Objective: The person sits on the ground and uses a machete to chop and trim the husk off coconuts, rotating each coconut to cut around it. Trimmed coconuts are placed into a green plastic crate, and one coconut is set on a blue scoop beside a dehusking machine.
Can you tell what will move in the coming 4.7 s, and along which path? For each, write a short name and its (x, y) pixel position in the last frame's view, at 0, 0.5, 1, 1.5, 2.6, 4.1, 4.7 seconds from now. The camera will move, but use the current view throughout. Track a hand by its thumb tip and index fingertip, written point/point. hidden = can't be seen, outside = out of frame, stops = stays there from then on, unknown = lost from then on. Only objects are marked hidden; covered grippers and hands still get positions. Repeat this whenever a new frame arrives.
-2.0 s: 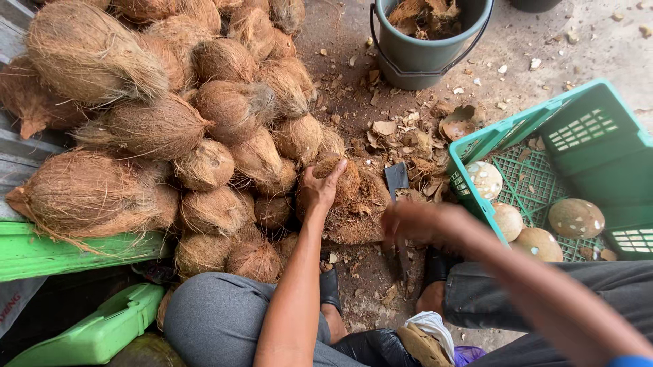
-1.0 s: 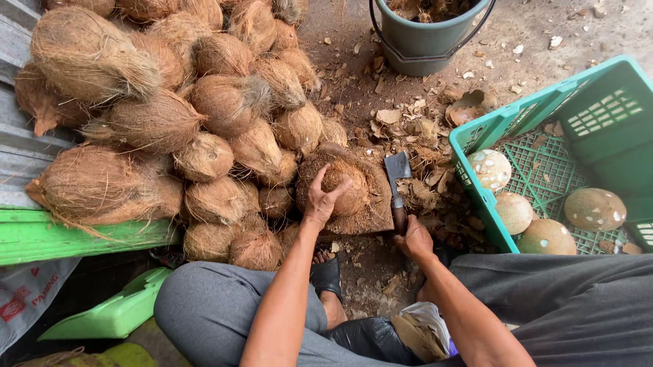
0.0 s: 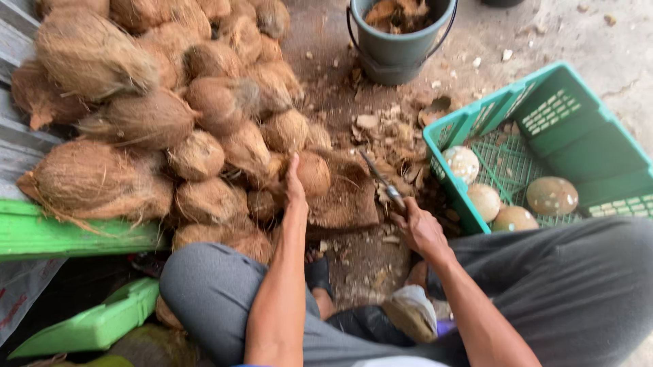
brown husked coconut: (307, 175) (324, 188) (326, 186) stops
machete with wooden handle: (393, 194) (374, 206) (380, 192) (368, 203) (373, 200) (377, 201) (379, 190)
left hand: (294, 155)/(292, 176) (315, 166)/(302, 175) (310, 159)/(309, 182) (314, 161)/(316, 181) (315, 160)/(321, 178) (312, 163)/(321, 182) (313, 163)/(325, 176)
right hand: (394, 211)/(404, 212) (376, 227)/(385, 223) (371, 212)/(374, 212) (362, 213)/(367, 220) (358, 209)/(370, 219) (364, 215)/(367, 222) (367, 209)/(370, 220)

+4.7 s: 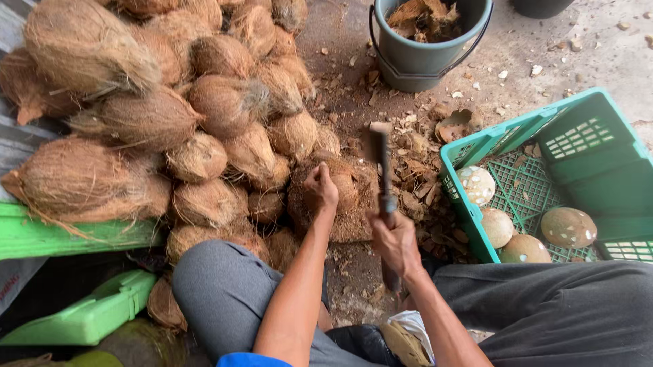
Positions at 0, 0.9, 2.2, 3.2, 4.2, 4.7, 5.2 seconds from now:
machete with wooden handle: (387, 201) (384, 204) (375, 211) (383, 209) (381, 218) stops
left hand: (319, 162)/(330, 176) (330, 166)/(330, 171) (322, 167)/(328, 183) (346, 175)/(336, 176) (327, 173)/(330, 182) (316, 174)/(318, 174) (319, 165)/(327, 179)
right hand: (372, 218)/(373, 230) (372, 218)/(375, 226) (365, 226)/(370, 237) (375, 225)/(384, 235) (372, 231)/(377, 240) (363, 227)/(375, 244) (362, 220)/(368, 234)

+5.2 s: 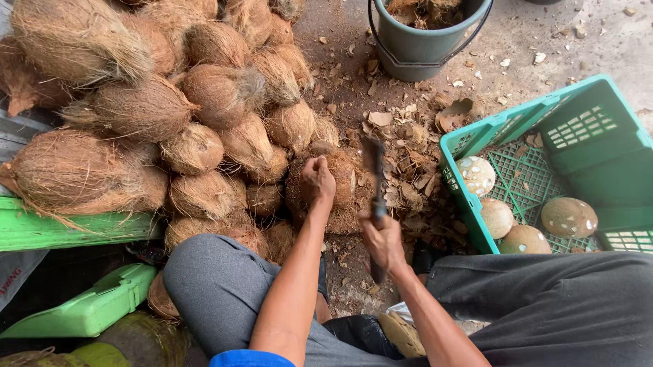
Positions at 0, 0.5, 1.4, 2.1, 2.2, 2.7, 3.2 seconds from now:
machete with wooden handle: (379, 207) (373, 200) (376, 195) (378, 194) (380, 195) (367, 204) (367, 198)
left hand: (318, 156)/(327, 170) (318, 157)/(323, 168) (318, 155)/(325, 167) (337, 160)/(314, 158) (333, 165)/(319, 173) (312, 155)/(317, 171) (316, 161)/(320, 155)
right hand: (361, 211)/(368, 225) (359, 215)/(367, 231) (360, 210)/(362, 219) (373, 216)/(381, 222) (370, 213)/(380, 217) (359, 213)/(367, 225) (356, 211)/(365, 225)

